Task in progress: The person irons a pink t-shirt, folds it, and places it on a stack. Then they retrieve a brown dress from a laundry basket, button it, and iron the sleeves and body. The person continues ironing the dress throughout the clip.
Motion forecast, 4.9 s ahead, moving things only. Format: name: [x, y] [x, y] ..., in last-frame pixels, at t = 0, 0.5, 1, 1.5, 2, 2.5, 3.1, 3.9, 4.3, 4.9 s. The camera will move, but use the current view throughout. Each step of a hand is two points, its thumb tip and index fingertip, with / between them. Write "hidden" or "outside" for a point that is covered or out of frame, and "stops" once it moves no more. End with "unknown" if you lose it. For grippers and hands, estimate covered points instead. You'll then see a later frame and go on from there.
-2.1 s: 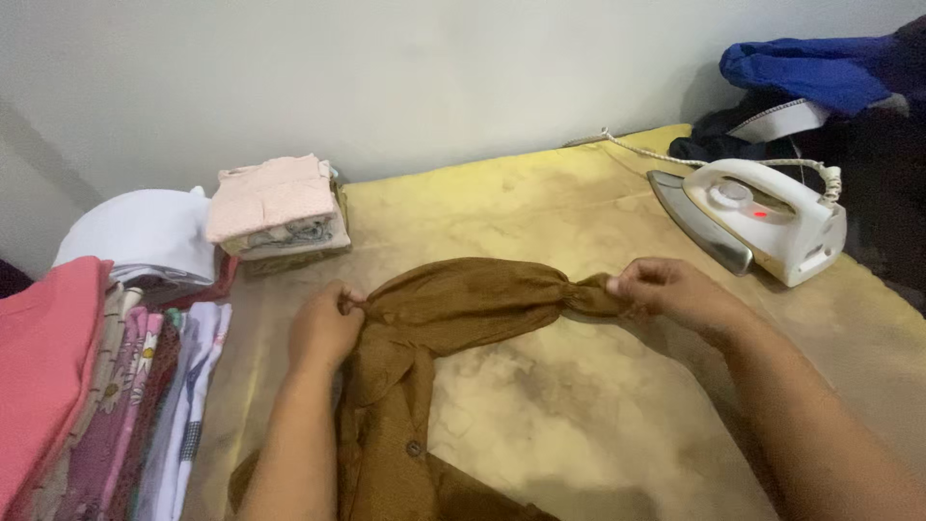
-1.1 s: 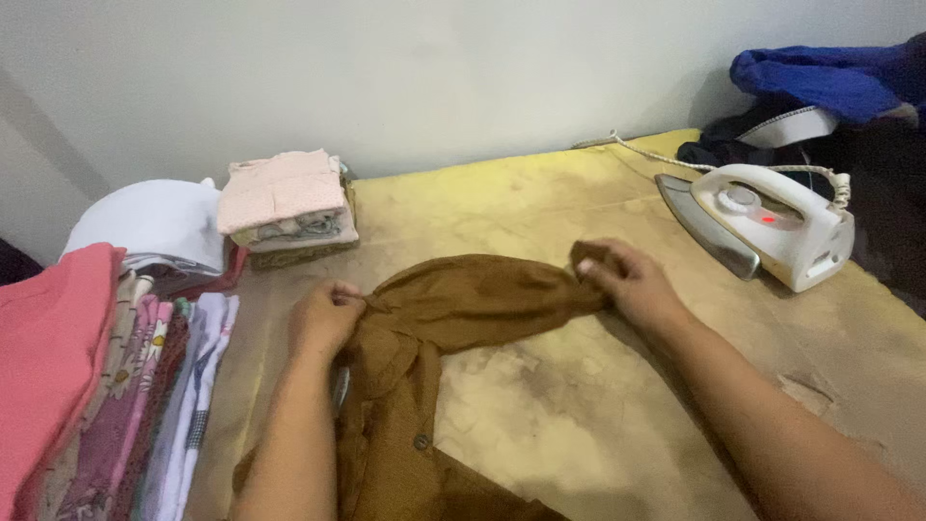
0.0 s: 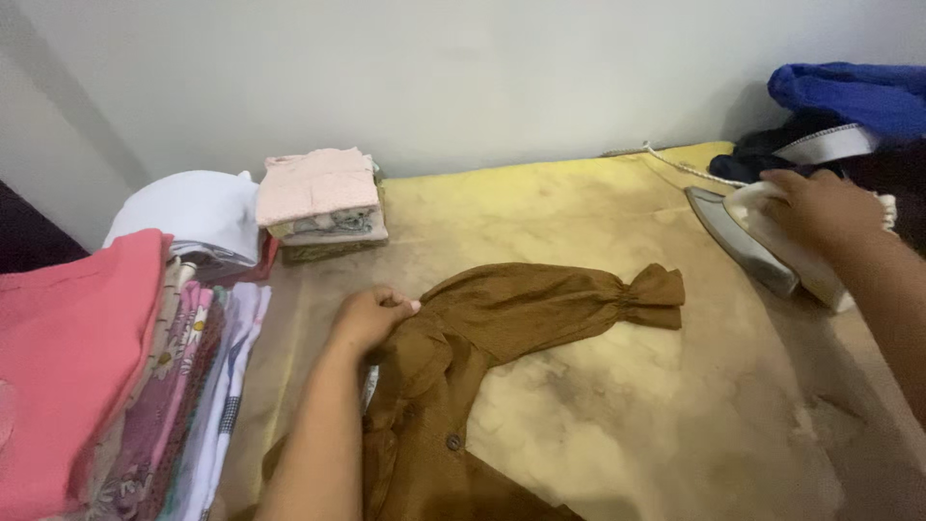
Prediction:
brown dress: [434, 398] [434, 415] [425, 418] [431, 415] [433, 414] [431, 412] [428, 407] [399, 417] [439, 321] [428, 322]
white clothes iron: [781, 243] [569, 346] [489, 312] [519, 321] [542, 318] [567, 320] [651, 308] [831, 294] stops
left hand: [417, 307]/[404, 312] [420, 305]/[399, 312] [416, 301]/[397, 314] [417, 302]/[401, 310] [414, 303]/[399, 311] [413, 305]/[399, 312] [409, 303]/[396, 310] [380, 218]/[392, 215] outside outside
right hand: [762, 208]/[774, 175] [532, 313]/[523, 283] [450, 271]/[461, 259] [489, 281]/[499, 266] [512, 268]/[525, 260] [548, 278]/[559, 267] [625, 257]/[635, 244] [718, 262]/[695, 263] [509, 422]/[484, 417] [719, 236]/[708, 232]

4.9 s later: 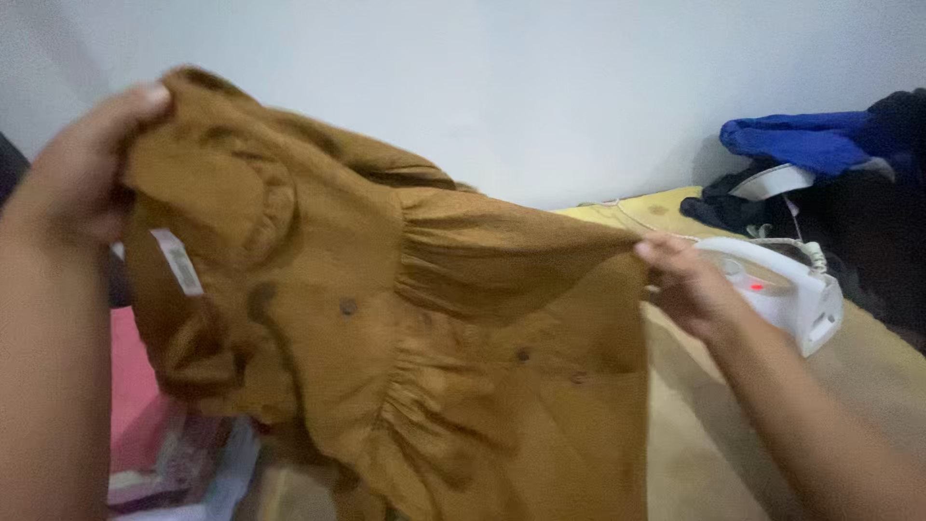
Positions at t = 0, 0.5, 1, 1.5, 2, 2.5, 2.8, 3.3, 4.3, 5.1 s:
brown dress: [412, 318] [447, 362] [519, 269] [455, 167] [506, 325] [501, 346] [496, 340] [485, 341] stops
white clothes iron: [767, 297] [767, 297] [767, 297] [767, 297] [767, 297] [767, 297] [767, 297] [767, 297] [587, 308] [648, 334]
left hand: [163, 98]/[199, 108] [254, 204]/[262, 222] [276, 123]/[284, 141] [241, 115]/[244, 128] [343, 374]/[324, 373] [333, 366]/[319, 360] [316, 380]/[298, 357] [390, 387]/[354, 349] [410, 379]/[381, 339] [404, 385]/[384, 345]
right hand: [649, 245]/[643, 244] [654, 273]/[626, 260] [740, 65]/[735, 48] [764, 135]/[758, 128] [729, 376]/[714, 346] [658, 344]/[651, 318] [650, 263]/[648, 253] [514, 365]/[509, 320] [574, 272]/[569, 254] [617, 299]/[617, 277]

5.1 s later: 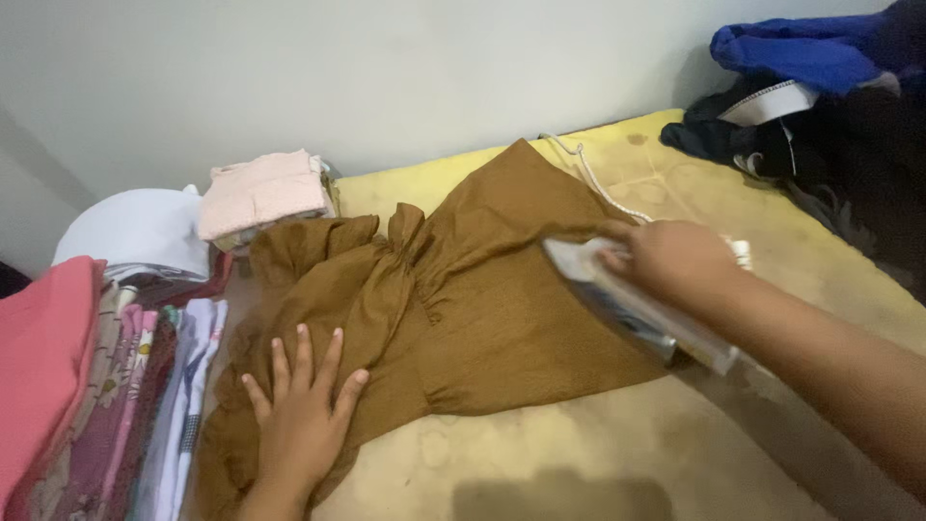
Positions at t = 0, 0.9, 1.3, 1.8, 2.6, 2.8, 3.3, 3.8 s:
brown dress: [456, 318] [463, 314] [453, 308] [487, 320] [470, 311] [472, 316] [466, 313] [476, 336]
white clothes iron: [639, 300] [737, 220] stops
left hand: [363, 375]/[335, 329] [313, 383]/[247, 341] [299, 395]/[278, 363] [351, 407]/[340, 348] [283, 282]/[243, 268] [297, 301]/[266, 302] [261, 296]/[249, 293] [285, 381]/[271, 362]
right hand: [604, 260]/[602, 233] [406, 213]/[420, 189] [497, 206]/[500, 197] [425, 335]/[410, 295] [549, 179]/[560, 158] [547, 177]/[568, 168] [576, 137]/[564, 119] [669, 251]/[657, 261]

